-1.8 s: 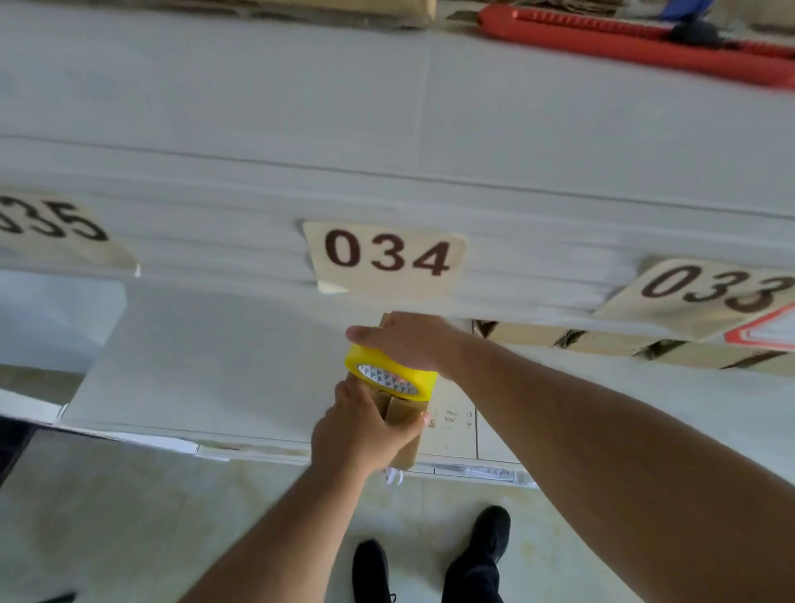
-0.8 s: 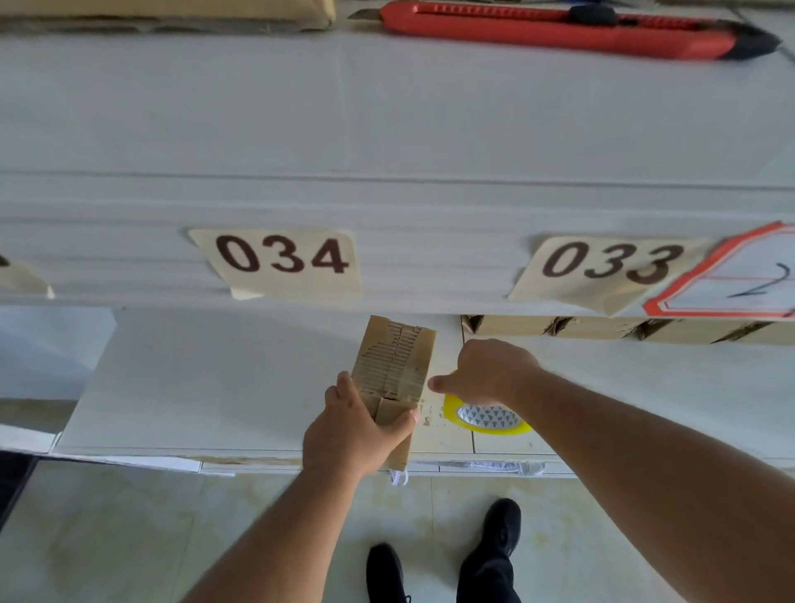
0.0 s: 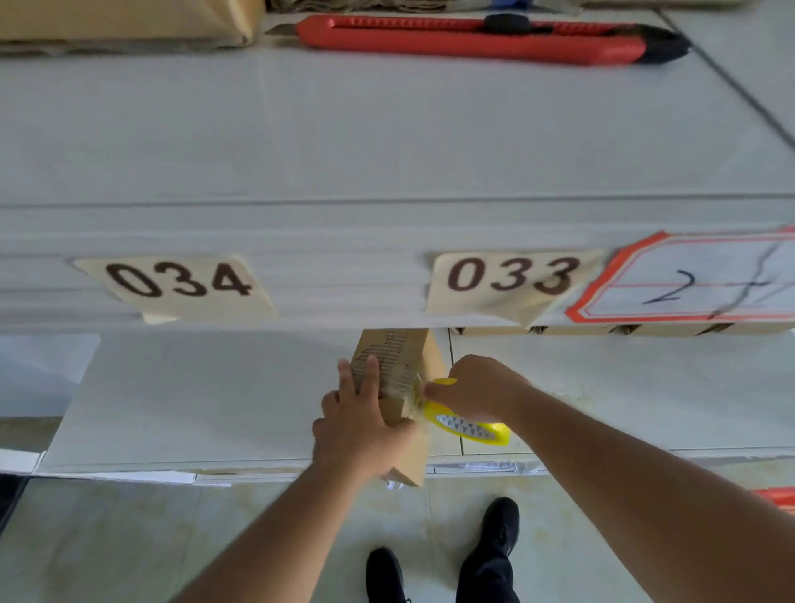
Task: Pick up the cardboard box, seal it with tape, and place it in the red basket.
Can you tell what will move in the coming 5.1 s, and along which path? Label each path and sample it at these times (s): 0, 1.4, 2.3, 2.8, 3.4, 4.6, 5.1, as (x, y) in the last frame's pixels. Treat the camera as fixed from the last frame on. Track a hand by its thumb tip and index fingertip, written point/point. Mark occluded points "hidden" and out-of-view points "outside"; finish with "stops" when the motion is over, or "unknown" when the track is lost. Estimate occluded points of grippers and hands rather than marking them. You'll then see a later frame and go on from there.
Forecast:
small brown cardboard box: (397, 392) (413, 430) (487, 437) (504, 432) (486, 418) (489, 435) (489, 435)
yellow roll of packing tape: (466, 420) (425, 407) (441, 417) (459, 407) (449, 409) (420, 415) (424, 416)
slim black and silver knife: hidden hidden (556, 408) (556, 408) (556, 408) (537, 371) (493, 375)
left hand: (411, 416)/(370, 354) (375, 387)/(361, 397) (449, 429)/(444, 438) (468, 406)/(454, 403) (457, 392)/(441, 368) (457, 380)/(448, 408) (458, 379)/(452, 401)
right hand: (421, 382)/(454, 392) (412, 354)/(435, 380) (472, 460)/(511, 391) (462, 488)/(481, 389) (444, 475)/(489, 388) (549, 401)/(541, 392) (482, 388)/(495, 398)

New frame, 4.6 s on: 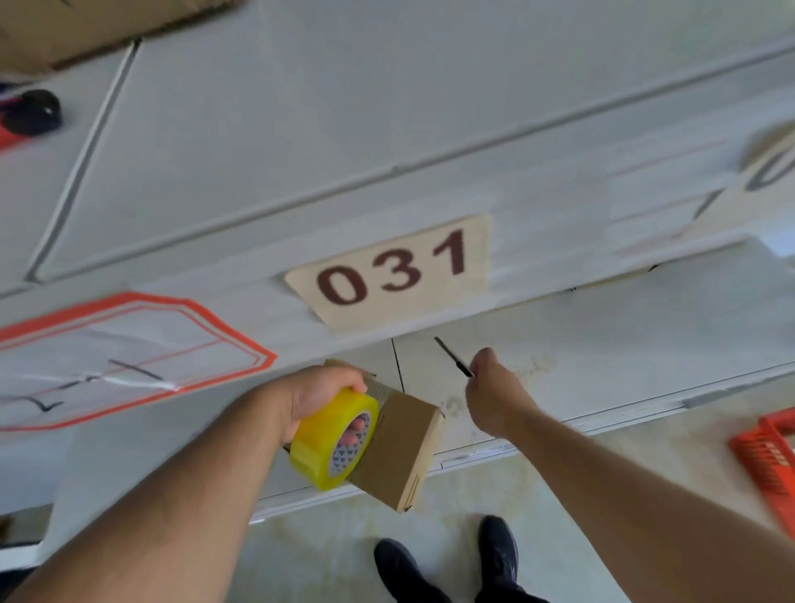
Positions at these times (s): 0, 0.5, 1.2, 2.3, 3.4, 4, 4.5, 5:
small brown cardboard box: (385, 441) (385, 441) (385, 441) (385, 441) (385, 441) (385, 441) (381, 459) (356, 447)
yellow roll of packing tape: (334, 439) (336, 440) (333, 445) (331, 450) (335, 450) (336, 451) (335, 458) (274, 486)
slim black and silver knife: (457, 361) (407, 378) (389, 394) (380, 394) (386, 397) (449, 371) (475, 392) (475, 392)
left hand: (367, 393)/(366, 423) (364, 393)/(366, 415) (363, 394)/(369, 419) (366, 399)/(365, 411) (371, 403)/(367, 411) (366, 401)/(359, 398) (368, 411)/(357, 408) (266, 439)/(256, 434)
right hand: (482, 386)/(474, 378) (406, 391)/(424, 397) (417, 396)/(419, 394) (418, 408)/(408, 395) (418, 401)/(418, 396) (463, 374)/(473, 382) (380, 393)/(390, 399) (366, 417)/(376, 388)

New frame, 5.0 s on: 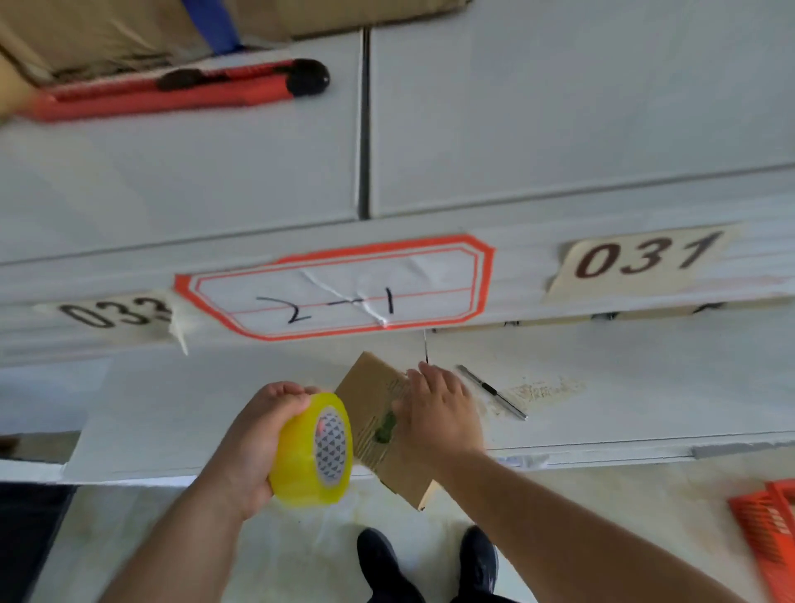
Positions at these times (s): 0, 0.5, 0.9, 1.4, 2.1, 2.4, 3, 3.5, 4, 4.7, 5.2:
small brown cardboard box: (386, 429) (417, 411) (422, 403) stops
yellow roll of packing tape: (313, 449) (325, 474) (385, 504) outside outside outside outside outside outside (304, 505) (254, 413)
left hand: (310, 403)/(303, 397) (330, 436)/(299, 391) (345, 443)/(315, 381) (281, 519)/(239, 472) (272, 496)/(283, 446) outside/(264, 578) (289, 538)/(306, 473) (291, 535)/(293, 526) (295, 514)/(288, 525) (316, 474)/(348, 479) (285, 418)/(273, 427)
right hand: (400, 402)/(410, 377) (431, 450)/(416, 409) (374, 445)/(386, 385) (326, 549)/(318, 502) (345, 560)/(336, 579) (331, 561)/(336, 559) (305, 563)/(294, 567) (301, 558)/(285, 579) (309, 562)/(309, 492) (343, 461)/(339, 490) (461, 436)/(484, 410)

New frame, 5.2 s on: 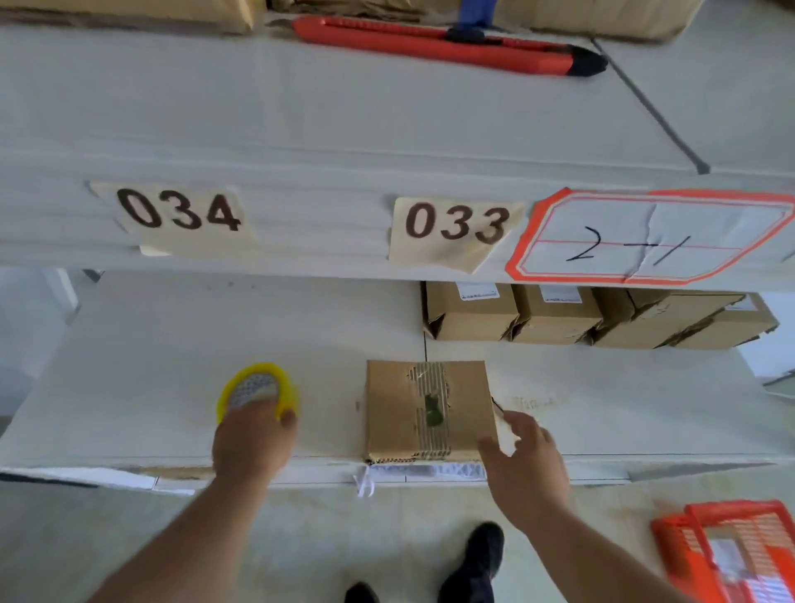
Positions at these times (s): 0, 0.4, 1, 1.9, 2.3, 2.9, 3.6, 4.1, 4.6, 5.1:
small brown cardboard box: (429, 410) (432, 407) (419, 414) (421, 406) (423, 409) (428, 394) (419, 404) (444, 410) (429, 413) (435, 424)
left hand: (289, 407)/(273, 416) (366, 376)/(352, 348) (382, 437)/(380, 464) (380, 385)/(390, 419) (412, 439)/(421, 424) (401, 364)/(361, 370) (405, 381)/(373, 381) (387, 434)/(404, 429) (396, 401)/(398, 419) (400, 405)/(407, 420)
right hand: (483, 435)/(500, 413) (480, 428)/(479, 426) (458, 405)/(457, 372) (416, 399)/(455, 363) (452, 385)/(448, 380) (420, 454)/(413, 425) (434, 369)/(447, 364) (431, 430)/(425, 395) (420, 436)/(435, 401) (440, 380)/(453, 395)

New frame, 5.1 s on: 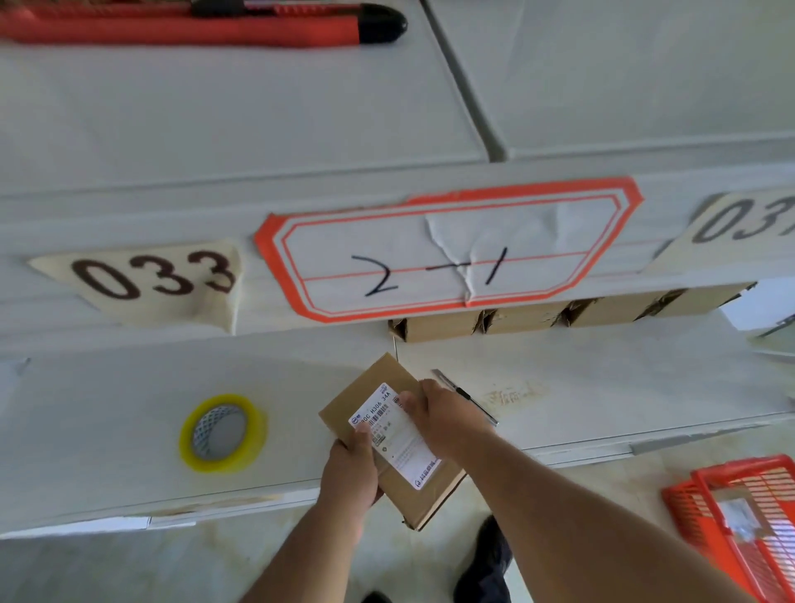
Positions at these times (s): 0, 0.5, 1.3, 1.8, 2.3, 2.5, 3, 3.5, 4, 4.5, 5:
small brown cardboard box: (397, 438) (397, 414) (390, 436) (400, 416) (402, 410) (402, 408) (404, 407) (413, 405) (404, 414) stops
yellow roll of packing tape: (222, 433) (222, 433) (222, 433) (222, 433) (222, 433) (222, 433) (222, 433) (222, 433) (218, 432) (258, 449) (312, 498)
left hand: (363, 420)/(374, 434) (359, 404)/(378, 415) (369, 406)/(362, 413) (364, 408)/(329, 404) (366, 425)/(338, 428) (365, 425)/(322, 402) (377, 407)/(328, 380) (394, 395)/(357, 360) (230, 461)/(231, 437) (262, 470)/(274, 456) (262, 499)/(271, 465)
right hand: (402, 388)/(420, 400) (380, 480)/(380, 433) (398, 399)/(420, 377) (458, 435)/(448, 405) (464, 378)/(454, 378) (460, 378)/(465, 363) (446, 380)/(460, 361) (445, 381)/(458, 356) (497, 411)/(501, 389) (249, 510)/(264, 471) (299, 567)/(339, 539)

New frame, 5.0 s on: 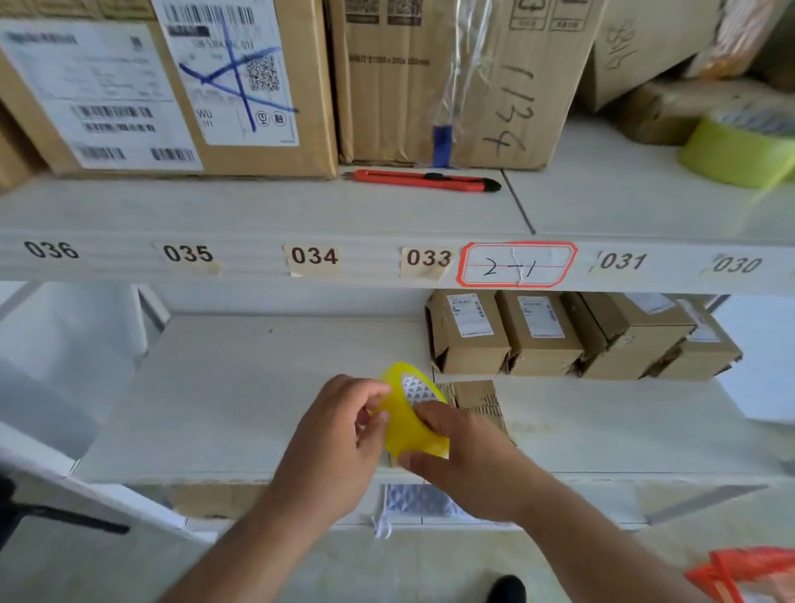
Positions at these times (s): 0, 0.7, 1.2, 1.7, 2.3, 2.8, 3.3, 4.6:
small brown cardboard box: (477, 408) (477, 408) (477, 408) (477, 408) (477, 408) (477, 408) (477, 408) (465, 392)
yellow roll of packing tape: (414, 413) (470, 402) (479, 374) (548, 373) (546, 386) (543, 390) (539, 399) (532, 396)
left hand: (380, 415)/(390, 392) (394, 383)/(397, 394) (396, 381)/(406, 396) (369, 391)/(374, 404) (372, 400)/(378, 409) (373, 404)/(377, 411) (380, 406)/(387, 416) (484, 444)/(448, 378)
right hand: (402, 453)/(424, 445) (441, 399)/(474, 402) (450, 379)/(482, 373) (490, 370)/(534, 362) (495, 373)/(543, 383) (492, 378)/(537, 390) (493, 389)/(534, 394) (503, 386)/(534, 395)

